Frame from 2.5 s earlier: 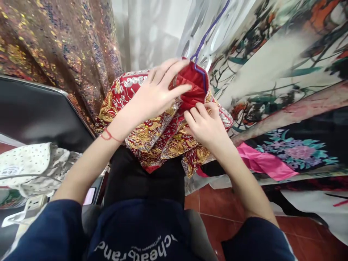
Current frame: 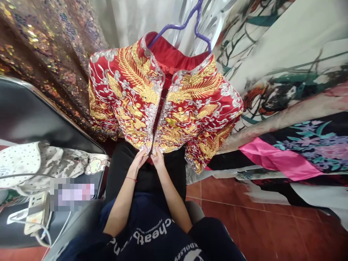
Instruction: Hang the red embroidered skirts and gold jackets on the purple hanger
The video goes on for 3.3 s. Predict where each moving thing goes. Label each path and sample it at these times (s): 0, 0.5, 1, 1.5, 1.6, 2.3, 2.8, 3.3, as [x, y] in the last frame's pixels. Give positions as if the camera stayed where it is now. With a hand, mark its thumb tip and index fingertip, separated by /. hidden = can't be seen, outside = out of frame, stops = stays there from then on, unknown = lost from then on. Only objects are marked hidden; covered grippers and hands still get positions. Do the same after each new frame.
left hand: [150, 148]/[149, 148] [152, 152]/[145, 158] [154, 150]/[146, 158] [153, 150]/[145, 158] [153, 150]/[145, 159] [152, 151]/[145, 159] [147, 151]/[146, 146] [149, 153]/[149, 148]
right hand: [155, 147]/[155, 146] [153, 159]/[155, 154] [155, 157]/[158, 151] [153, 157]/[158, 151] [153, 156]/[157, 151] [153, 156]/[158, 148] [144, 164]/[147, 172] [149, 154]/[149, 158]

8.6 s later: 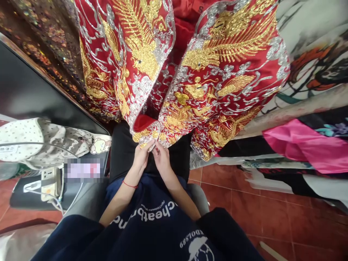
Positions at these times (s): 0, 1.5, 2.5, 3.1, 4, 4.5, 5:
red and gold embroidered jacket: [174, 73] [173, 74] [172, 73] [170, 77] [171, 86] [171, 84] [167, 89]
left hand: [155, 141]/[152, 141] [155, 141]/[153, 143] [155, 144]/[153, 142] [152, 134]/[152, 132] [162, 113]/[161, 112] [168, 34]/[177, 5] [169, 42]/[168, 43]
right hand: [155, 143]/[158, 148] [155, 143]/[155, 149] [158, 125]/[158, 134] [153, 126]/[151, 134] [174, 42]/[162, 54] [173, 40]/[165, 63] [169, 55]/[168, 89]

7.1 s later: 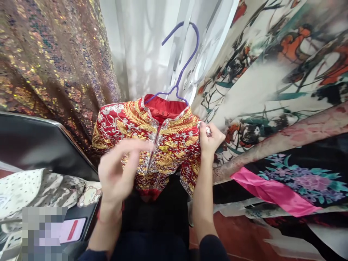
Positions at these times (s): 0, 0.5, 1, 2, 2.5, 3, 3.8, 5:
right hand: [203, 122]/[204, 134] [203, 124]/[204, 136] [202, 125]/[202, 134] [159, 136]/[158, 145] [157, 145]/[154, 152] [158, 150]/[157, 156] [156, 143]/[153, 149] [139, 170]/[139, 171]

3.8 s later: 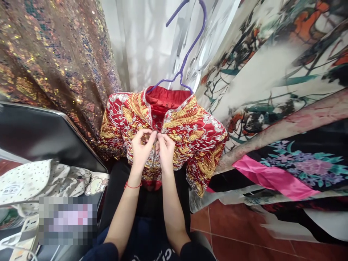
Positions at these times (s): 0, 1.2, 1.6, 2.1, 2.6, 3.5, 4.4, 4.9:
red and gold embroidered jacket: [162, 132] [164, 131] [164, 134] [166, 135] [165, 137] [180, 148] [238, 150] [184, 156]
left hand: [156, 132]/[153, 134] [124, 154]/[123, 160] [114, 145]/[112, 153] [128, 134]/[115, 132] [102, 84]/[101, 78] [145, 97]/[141, 105] [138, 99]/[139, 103] [165, 142]/[164, 137]
right hand: [158, 133]/[155, 140] [142, 161]/[142, 162] [145, 160]/[146, 162] [181, 93]/[191, 92] [184, 99]/[184, 105] [185, 106]/[187, 114] [238, 120]/[231, 121] [187, 139]/[187, 145]

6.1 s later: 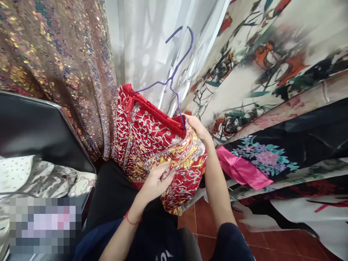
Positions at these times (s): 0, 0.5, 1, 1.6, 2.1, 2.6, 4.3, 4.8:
red and gold embroidered jacket: [181, 165] [176, 167] [158, 184] [131, 179] [152, 184] [150, 164] [132, 148] [106, 102]
left hand: [175, 172]/[177, 170] [163, 165]/[162, 170] [139, 159]/[141, 155] [126, 146]/[124, 141] [166, 155]/[170, 150] [130, 139]/[129, 137] [118, 119]/[125, 113] unknown
right hand: [183, 117]/[173, 125] [202, 132]/[204, 141] [166, 200]/[184, 211] [135, 205]/[131, 198] [145, 220]/[149, 227] [175, 148]/[174, 149] [154, 125]/[155, 123] [125, 88]/[131, 79]

